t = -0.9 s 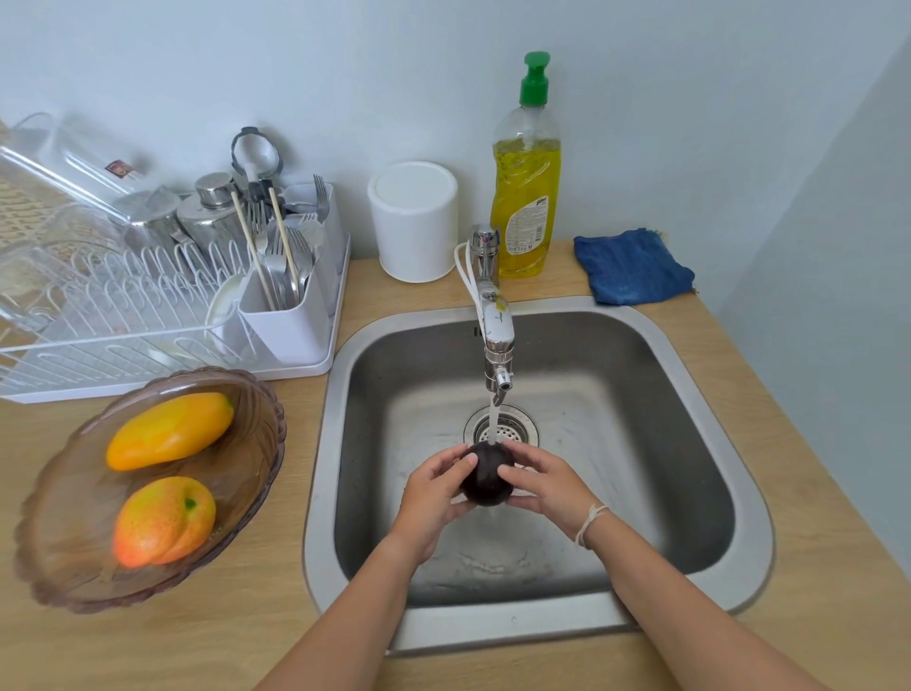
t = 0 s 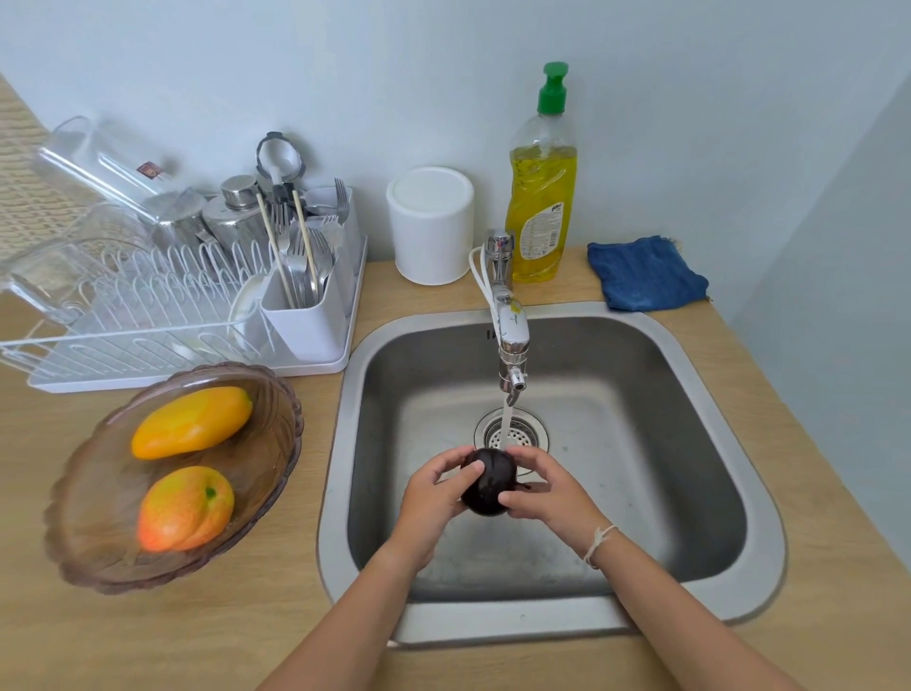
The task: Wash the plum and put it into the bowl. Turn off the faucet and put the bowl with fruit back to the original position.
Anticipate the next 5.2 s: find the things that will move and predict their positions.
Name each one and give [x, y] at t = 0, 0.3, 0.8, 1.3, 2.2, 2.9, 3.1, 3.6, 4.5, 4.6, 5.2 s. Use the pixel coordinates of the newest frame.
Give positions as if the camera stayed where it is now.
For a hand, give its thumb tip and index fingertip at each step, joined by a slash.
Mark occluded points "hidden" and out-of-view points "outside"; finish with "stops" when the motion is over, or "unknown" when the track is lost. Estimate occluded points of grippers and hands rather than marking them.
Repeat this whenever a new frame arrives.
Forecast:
dark purple plum: [488, 482] [470, 478] [459, 480] [381, 425] [240, 444] stops
left hand: [479, 466]/[479, 449] [462, 473]/[460, 446] [453, 478]/[451, 447] [368, 425]/[364, 388] [213, 454]/[222, 418] [389, 385]/[400, 356] [477, 367]/[486, 333] [519, 343]/[525, 318] [518, 347]/[518, 324] stops
right hand: [497, 497]/[500, 452] [478, 501]/[484, 451] [469, 507]/[472, 456] [393, 449]/[398, 394] [245, 453]/[237, 410] [460, 455]/[452, 430] [550, 429]/[540, 409] [553, 316]/[543, 298] [507, 265]/[495, 247] [509, 272]/[495, 252] [512, 278]/[501, 255]

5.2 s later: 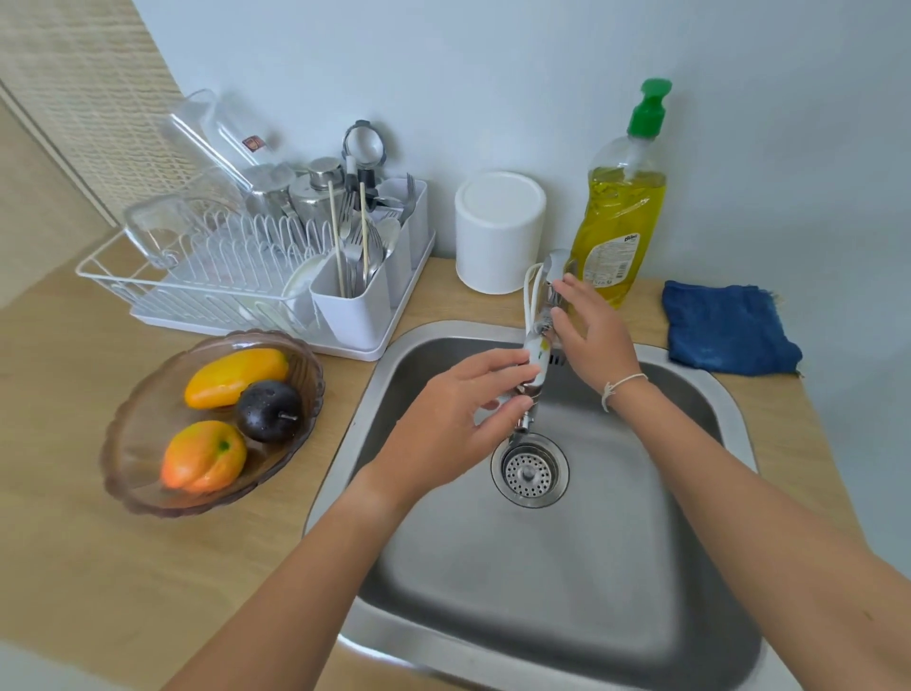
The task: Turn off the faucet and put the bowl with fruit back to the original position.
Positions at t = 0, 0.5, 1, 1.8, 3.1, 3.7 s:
dark purple plum: [269, 410] [269, 410] [269, 410] [279, 409] [210, 232] [260, 232]
brown glass fruit bowl: [214, 422] [214, 422] [214, 422] [221, 425] [135, 235] [201, 230]
left hand: [526, 398]/[540, 365] [339, 357]/[355, 329] [130, 391]/[125, 367] [138, 420]/[144, 380] [44, 217]/[49, 181] [126, 220]/[128, 193]
right hand: [556, 309]/[553, 281] [454, 244]/[448, 212] [275, 365]/[292, 333] [307, 404]/[324, 371] [254, 216]/[267, 184] [300, 223]/[312, 198]

